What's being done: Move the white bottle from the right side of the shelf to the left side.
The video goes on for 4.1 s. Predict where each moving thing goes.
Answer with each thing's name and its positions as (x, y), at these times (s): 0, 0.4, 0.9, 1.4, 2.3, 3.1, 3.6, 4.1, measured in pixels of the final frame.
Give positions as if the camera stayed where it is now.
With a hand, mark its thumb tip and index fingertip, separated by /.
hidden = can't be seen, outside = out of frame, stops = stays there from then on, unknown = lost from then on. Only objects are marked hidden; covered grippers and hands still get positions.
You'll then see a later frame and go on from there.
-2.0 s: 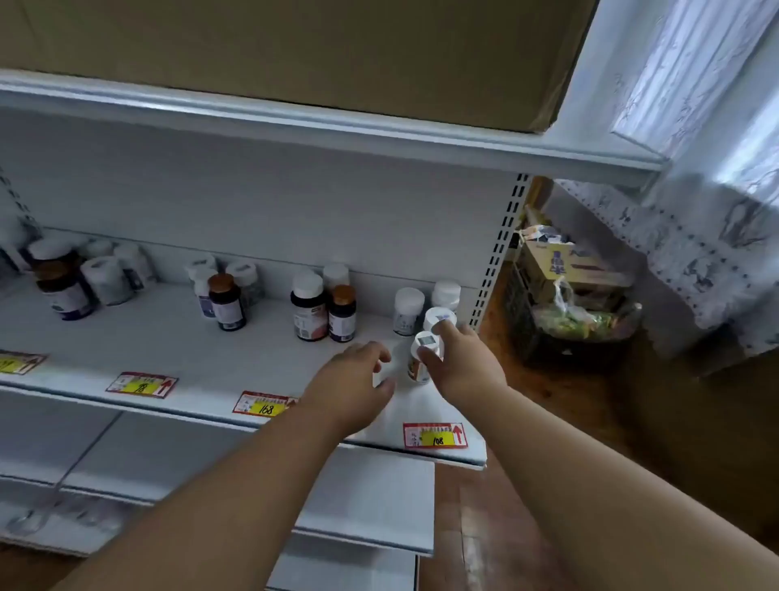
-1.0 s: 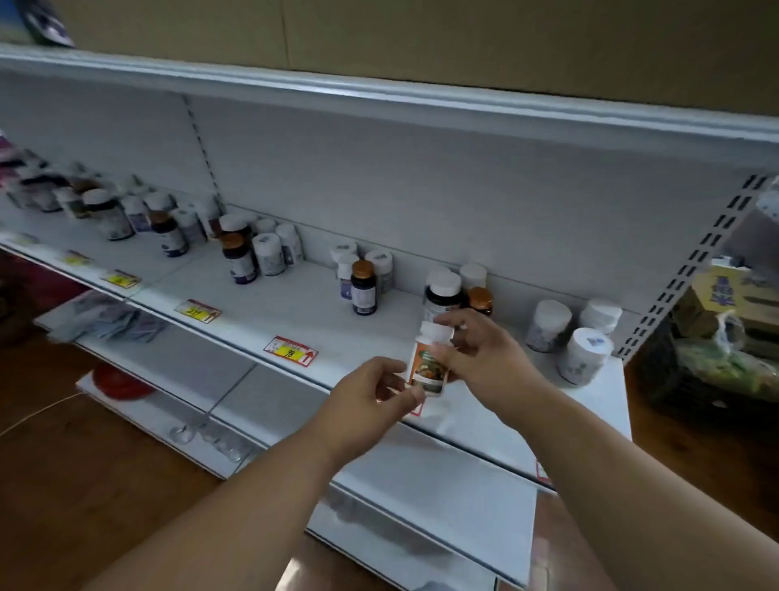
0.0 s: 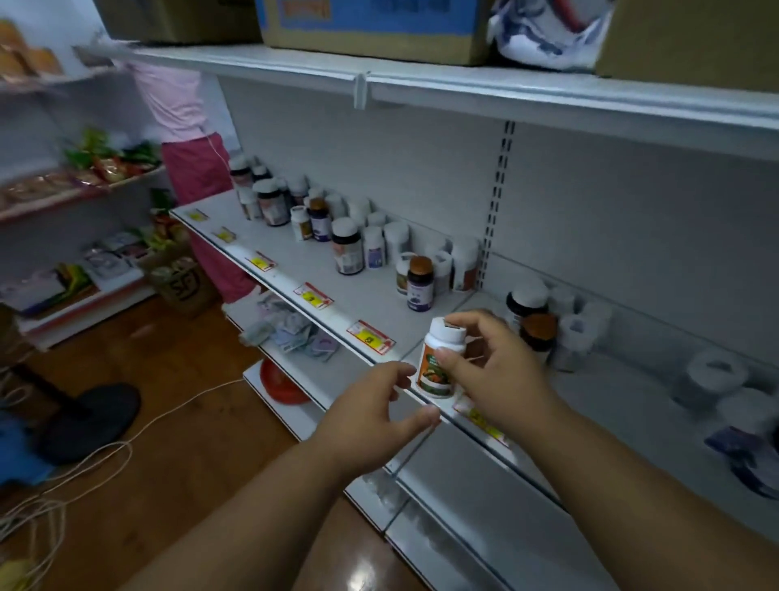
small white bottle with orange label: (441, 357) (368, 294) stops
left hand: (439, 409)/(420, 367) (366, 322)/(365, 288) (361, 321)/(371, 296) (339, 314)/(343, 294) outside outside outside outside
right hand: (436, 351)/(443, 325) (364, 293)/(371, 275) (357, 296)/(370, 285) (354, 291)/(372, 272) outside outside outside outside

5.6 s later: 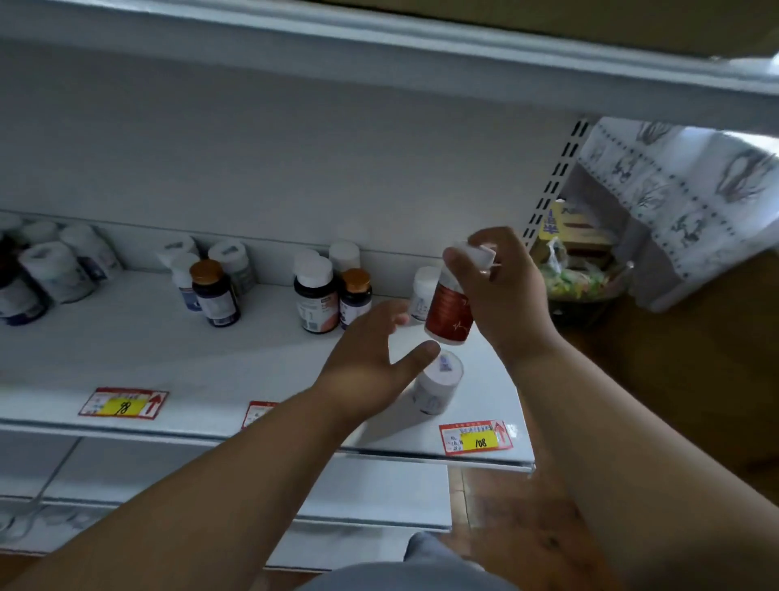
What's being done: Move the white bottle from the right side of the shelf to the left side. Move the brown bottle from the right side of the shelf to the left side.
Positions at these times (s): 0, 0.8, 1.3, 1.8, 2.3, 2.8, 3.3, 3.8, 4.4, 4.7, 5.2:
red-label bottle with white cap: (456, 296) outside outside outside outside outside outside outside hidden hidden hidden
left hand: (439, 345)/(412, 305) outside outside outside outside outside outside outside outside outside/(37, 417) (283, 386)/(308, 339)
right hand: (448, 248)/(470, 242) outside outside outside outside outside outside outside outside outside (295, 326)/(313, 305)

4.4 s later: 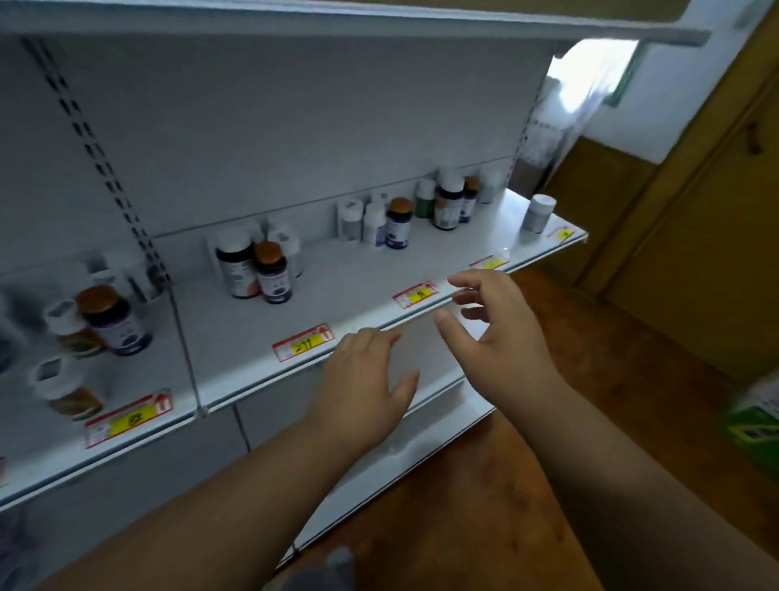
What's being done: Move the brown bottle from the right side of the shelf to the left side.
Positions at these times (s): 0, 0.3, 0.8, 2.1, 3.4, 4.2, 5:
white bottle with pale label: (489, 186) (489, 186) (489, 186) (543, 185) (559, 205) stops
brown bottle with orange cap and purple label: (469, 200) (469, 200) (469, 200) (469, 200) (469, 200) (469, 200) (498, 199)
left hand: (416, 366)/(399, 334) (492, 273)/(481, 250) (525, 214)/(511, 196) (571, 193)/(543, 176) (550, 217)/(538, 193) (540, 205)/(507, 191) (531, 190)/(507, 199)
right hand: (436, 314)/(446, 281) (508, 231)/(518, 209) (534, 173)/(540, 159) (556, 157)/(553, 157) (561, 205)/(562, 192) (522, 176)/(513, 165) (513, 165)/(508, 162)

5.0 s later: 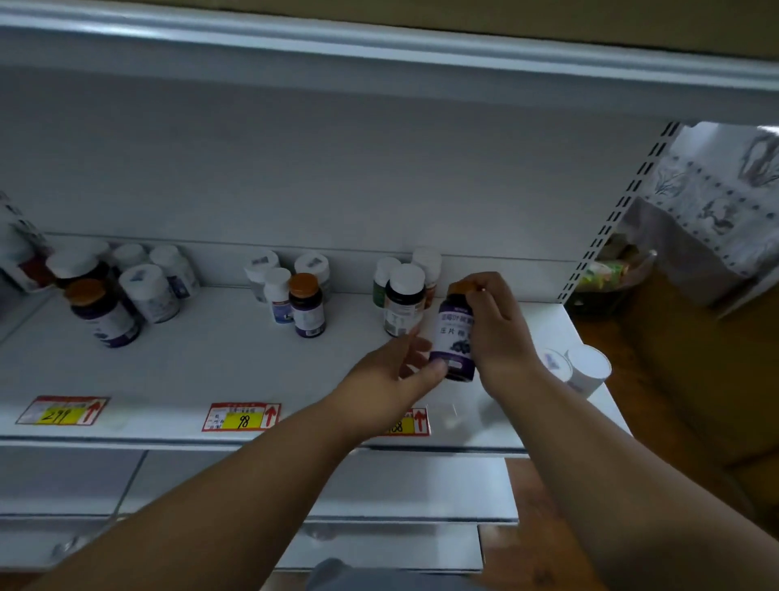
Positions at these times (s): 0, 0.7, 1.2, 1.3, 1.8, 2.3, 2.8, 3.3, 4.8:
brown bottle with orange cap and purple label: (456, 331) (363, 377) (230, 362) (218, 369) (219, 365) (222, 360) (214, 360) (219, 356) (199, 362)
brown bottle with orange cap and purple label: (307, 305) (307, 305) (307, 305) (307, 305) (307, 305) (304, 304) (246, 360) (244, 365) hidden
large dark bottle with white cap and pink label: (404, 300) (404, 300) (404, 300) (404, 300) (404, 300) (404, 300) (404, 300) (404, 300) (267, 308)
left hand: (445, 359)/(437, 346) (366, 445)/(342, 397) (236, 417)/(223, 360) (234, 416)/(222, 358) (221, 393)/(206, 345) (217, 376)/(218, 321) (212, 375)/(213, 322) (206, 382)/(214, 331) (273, 358)/(226, 309)
right hand: (468, 295)/(456, 289) (356, 361)/(358, 335) (206, 368)/(217, 334) (194, 375)/(207, 342) (189, 367)/(207, 332) (290, 296)/(304, 286) (234, 366)/(232, 340) (232, 373)/(231, 337) (229, 269)/(256, 250)

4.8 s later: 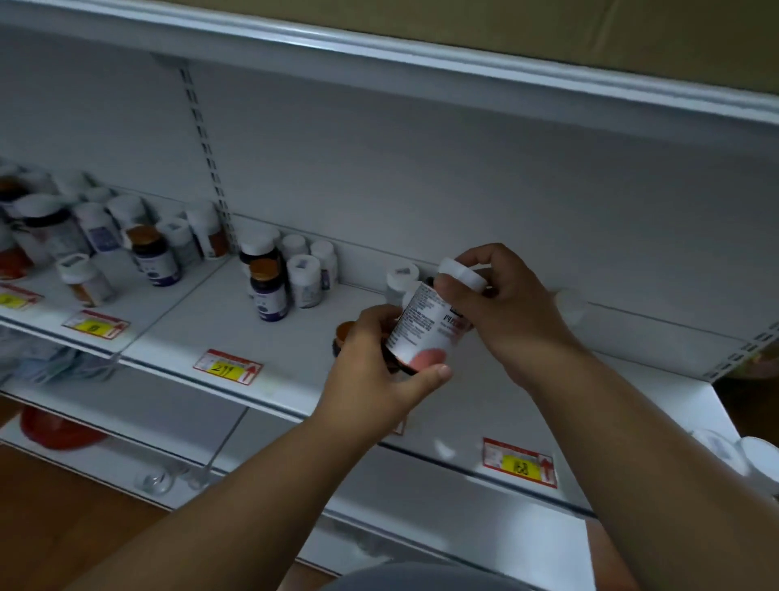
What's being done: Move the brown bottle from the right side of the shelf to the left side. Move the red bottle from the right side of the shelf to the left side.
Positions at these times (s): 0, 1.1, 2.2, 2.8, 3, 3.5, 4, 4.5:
large dark bottle with white cap and pink label: (432, 319) (211, 305) stops
red-label bottle with white cap: (567, 307) (567, 307) (567, 307) (567, 307) (552, 321) (563, 341) (241, 436) outside
left hand: (451, 370)/(409, 313) (200, 349)/(206, 306) (417, 445)/(422, 401) (529, 387)/(527, 355) (541, 372)/(531, 339) (551, 390)/(517, 345) (259, 499)/(263, 456) outside
right hand: (440, 279)/(453, 266) (183, 303)/(207, 280) (462, 411)/(481, 394) (563, 335)/(587, 309) (548, 328)/(567, 292) (555, 321)/(580, 298) (202, 406)/(213, 370) outside

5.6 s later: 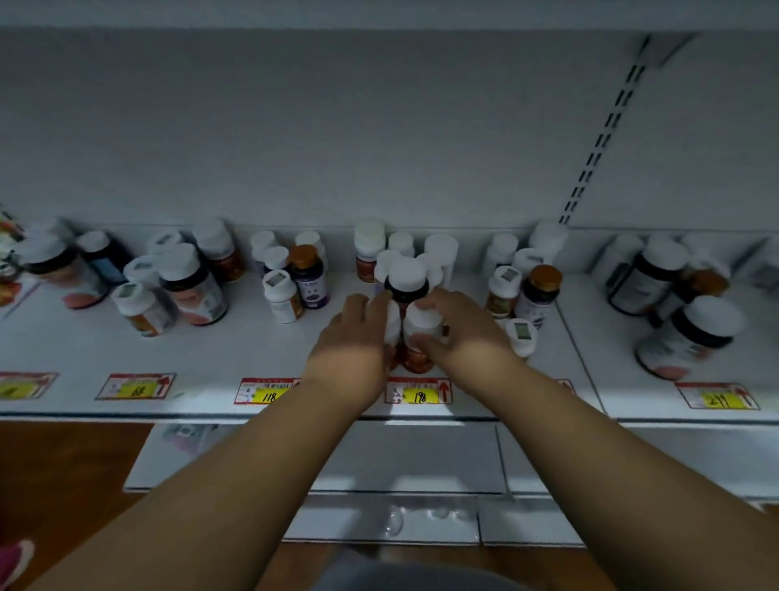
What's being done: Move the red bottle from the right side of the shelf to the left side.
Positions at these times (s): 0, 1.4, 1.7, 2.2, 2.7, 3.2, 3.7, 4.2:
red-label bottle with white cap: (389, 331) hidden hidden hidden hidden hidden hidden outside
left hand: (386, 348)/(379, 296) outside outside outside outside outside outside outside
right hand: (414, 336)/(415, 303) outside outside outside outside outside outside outside

